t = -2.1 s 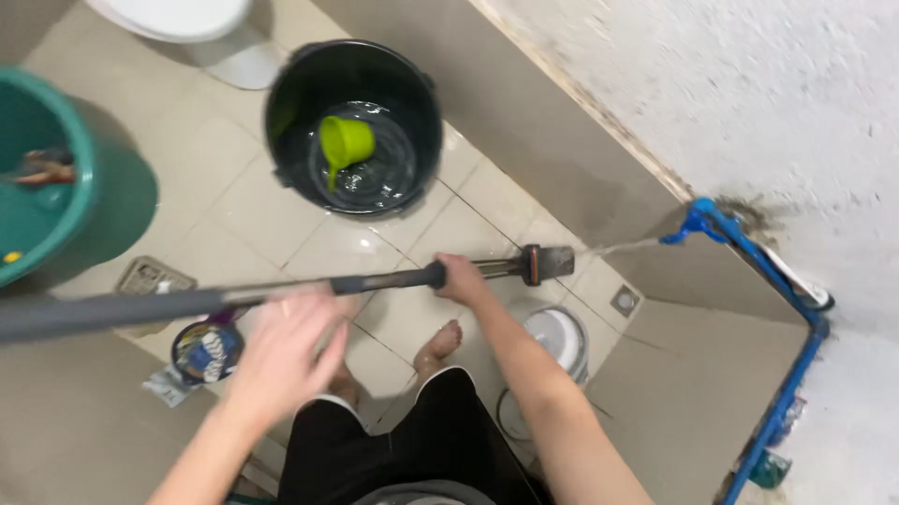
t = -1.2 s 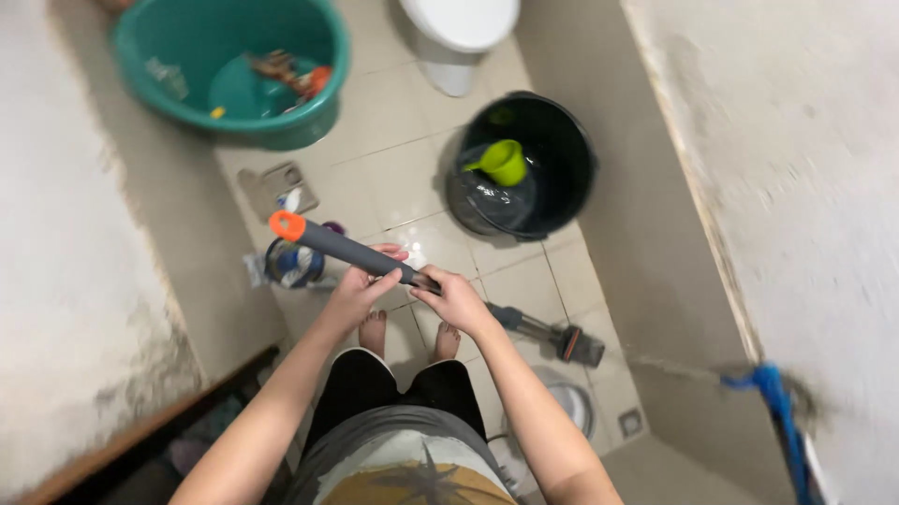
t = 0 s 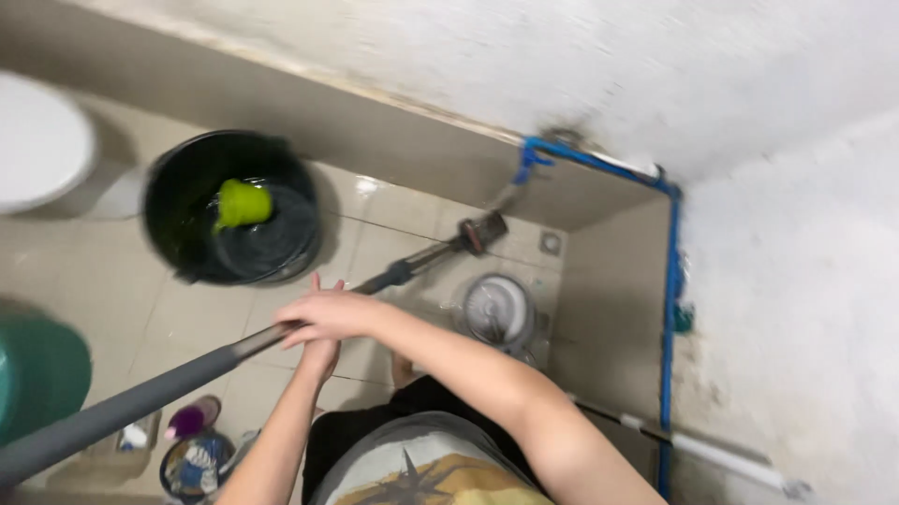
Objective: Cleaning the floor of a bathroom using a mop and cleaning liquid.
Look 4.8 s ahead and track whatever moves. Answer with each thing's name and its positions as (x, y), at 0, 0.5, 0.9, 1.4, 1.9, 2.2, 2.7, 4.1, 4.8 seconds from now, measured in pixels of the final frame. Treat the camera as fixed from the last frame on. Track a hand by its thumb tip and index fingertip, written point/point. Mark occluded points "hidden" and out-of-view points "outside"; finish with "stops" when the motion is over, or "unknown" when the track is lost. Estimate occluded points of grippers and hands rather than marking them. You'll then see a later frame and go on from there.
grey squeeze mop with orange tip: (316, 317) (359, 239) (363, 227) (358, 221) (319, 267) (341, 296) (451, 269) (445, 354) (441, 326)
blue plastic tap handle: (538, 161) (538, 161) (529, 155) (525, 146) (650, 151) stops
left hand: (337, 298)/(317, 275) (382, 222)/(380, 224) (371, 213)/(371, 217) (368, 209)/(365, 213) (325, 255)/(319, 259) (359, 283)/(354, 276) (483, 271)/(482, 239) (471, 332)/(460, 337) (465, 310)/(456, 315)
right hand: (286, 351)/(285, 329) (479, 180)/(491, 160) (521, 167)/(540, 153) (509, 156)/(512, 164) (434, 263)/(428, 264) (382, 265)/(367, 288) (475, 252)/(478, 239) (444, 349)/(437, 357) (437, 331)/(438, 334)

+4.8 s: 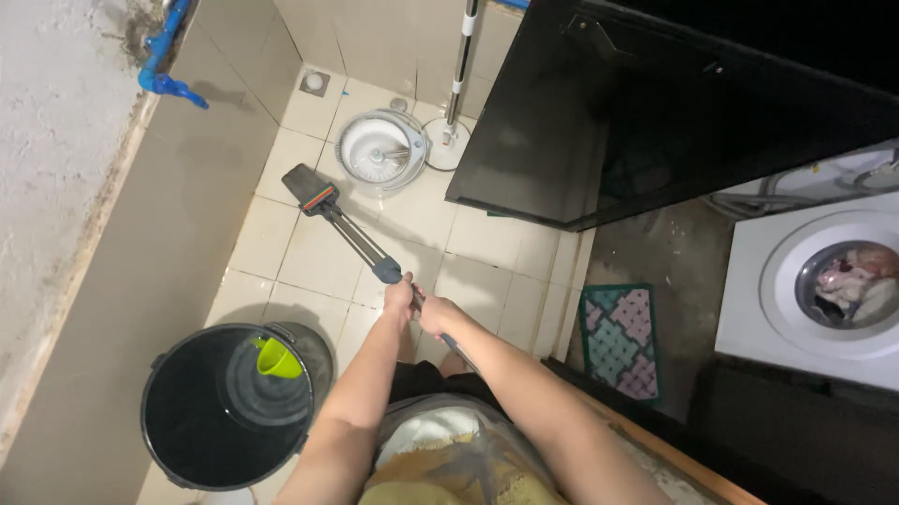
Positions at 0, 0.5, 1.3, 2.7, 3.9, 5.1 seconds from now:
left hand: (409, 270)/(414, 280) (400, 243)/(400, 249) (387, 247)/(390, 253) (384, 252)/(379, 256) (388, 249)/(381, 253) (384, 234)/(379, 236)
right hand: (423, 317)/(428, 311) (449, 330)/(461, 326) (471, 388)/(480, 389) (423, 363)/(434, 368) (482, 405)/(481, 397) (489, 393)/(477, 380)

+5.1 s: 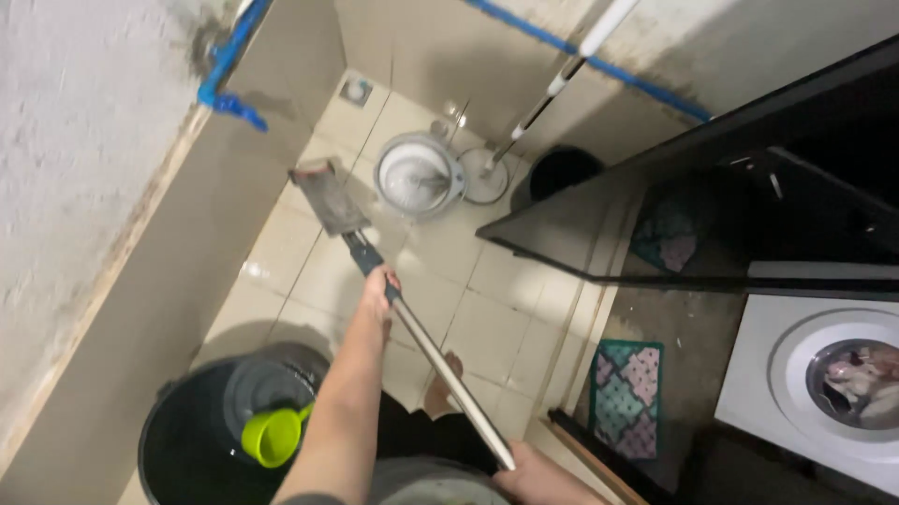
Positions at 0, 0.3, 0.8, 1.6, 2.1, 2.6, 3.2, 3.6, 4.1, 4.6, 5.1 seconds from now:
grey squeeze mop with orange tip: (424, 344) (438, 338) (434, 343) (428, 328) (430, 321) (432, 338) (453, 335) (450, 350) (451, 351) (456, 317) (458, 298)
left hand: (395, 260)/(390, 263) (423, 286)/(419, 294) (406, 271)/(401, 275) (423, 283)/(417, 288) (420, 271)/(419, 279) (405, 268)/(404, 274) (438, 296)/(437, 300) (433, 288)/(431, 292) (423, 277)/(423, 280) (445, 278)/(445, 286) (441, 258)/(444, 271)
right hand: (495, 468)/(481, 447) (444, 362)/(441, 355) (489, 444)/(497, 443) (412, 334)/(418, 333) (416, 320)/(418, 317) (508, 460)/(504, 446) (436, 348)/(446, 345) (476, 409)/(480, 412) (518, 451)/(516, 443) (444, 326)/(451, 322) (454, 318)/(466, 320)

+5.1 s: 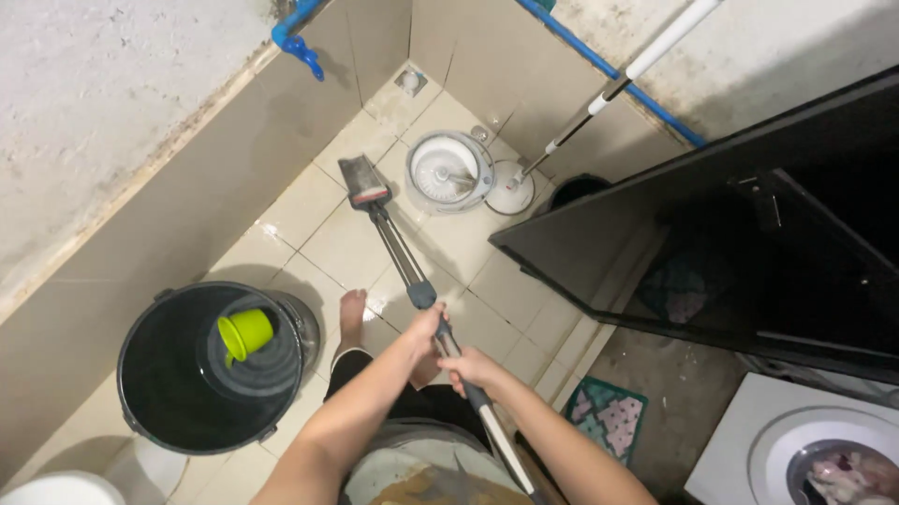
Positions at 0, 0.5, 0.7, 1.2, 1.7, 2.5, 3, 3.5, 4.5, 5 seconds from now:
grey squeeze mop with orange tip: (449, 344) (410, 305) (405, 323) (398, 325) (391, 326) (385, 318) (386, 307) (401, 316) (398, 309) (401, 308)
blue plastic tap handle: (302, 52) (302, 52) (302, 52) (330, 111) (274, 45) stops
left hand: (444, 301)/(445, 314) (391, 239)/(383, 247) (330, 120)/(321, 103) (344, 100)/(345, 98) (357, 201)/(343, 189) (385, 279)/(388, 290) (387, 255)/(387, 261) (394, 260)/(395, 266) stops
right hand: (438, 361)/(448, 366) (388, 300)/(401, 306) (390, 307)/(398, 327) (385, 325)/(392, 338) (374, 328)/(384, 334) (364, 331)/(371, 338) (411, 425)/(419, 424) unknown

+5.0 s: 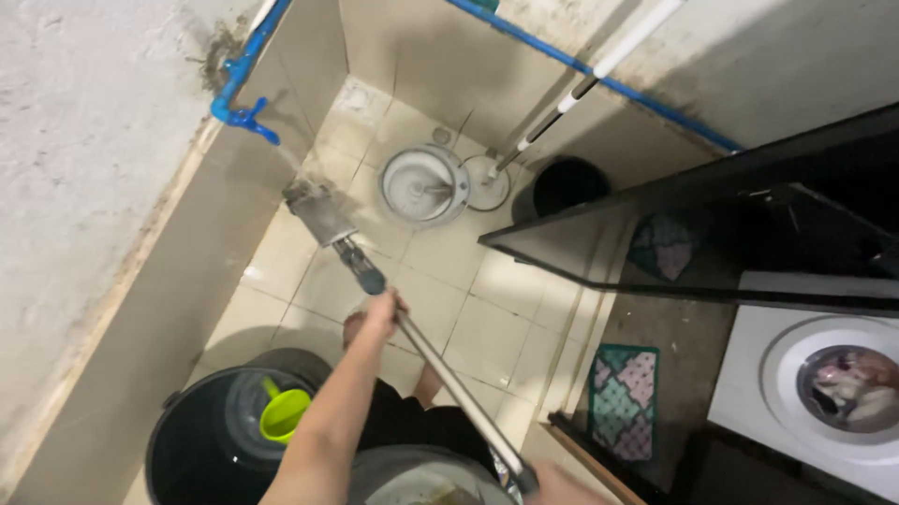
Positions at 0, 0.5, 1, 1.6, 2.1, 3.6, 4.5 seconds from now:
grey squeeze mop with orange tip: (421, 345) (414, 369) (408, 411) (339, 436) (242, 452) outside outside
left hand: (396, 290)/(400, 297) (406, 328)/(407, 337) (389, 352)/(389, 360) (342, 356)/(339, 370) (270, 325)/(270, 347) outside outside
right hand: (523, 488)/(505, 479) (406, 403)/(416, 403) (389, 430)/(396, 432) (316, 447)/(319, 449) outside outside outside

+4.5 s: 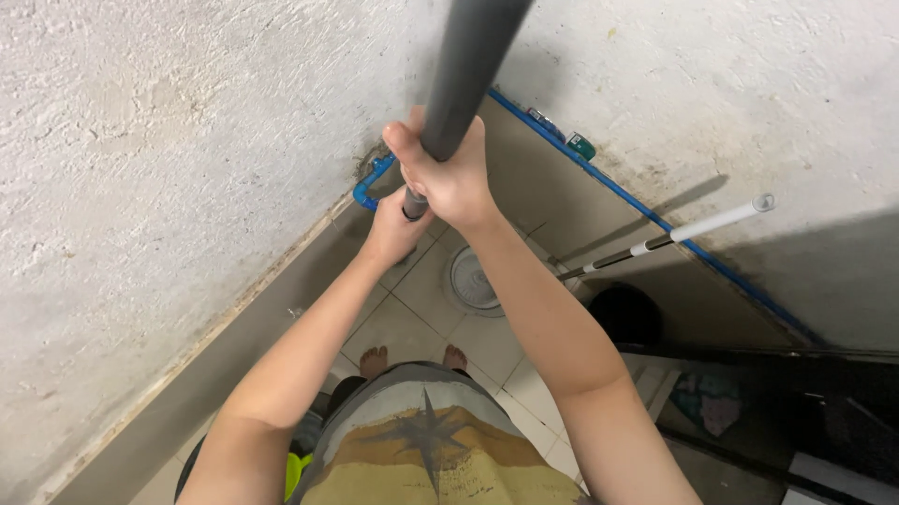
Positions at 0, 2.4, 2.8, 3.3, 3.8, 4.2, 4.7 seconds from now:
grey squeeze mop with orange tip: (419, 189) (431, 243) (421, 229) (448, 231) (475, 238) (480, 257) (511, 287)
left hand: (436, 207)/(429, 198) (431, 284)/(426, 271) (436, 247)/(433, 246) (456, 248)/(454, 229) (473, 262)/(474, 236) (484, 279)/(486, 250) (491, 289)/(492, 271)
right hand: (389, 130)/(422, 165) (396, 216)/(441, 232) (388, 223)/(421, 238) (427, 207)/(460, 225) (469, 231)/(499, 244) (477, 261)/(518, 258) (527, 324)/(548, 313)

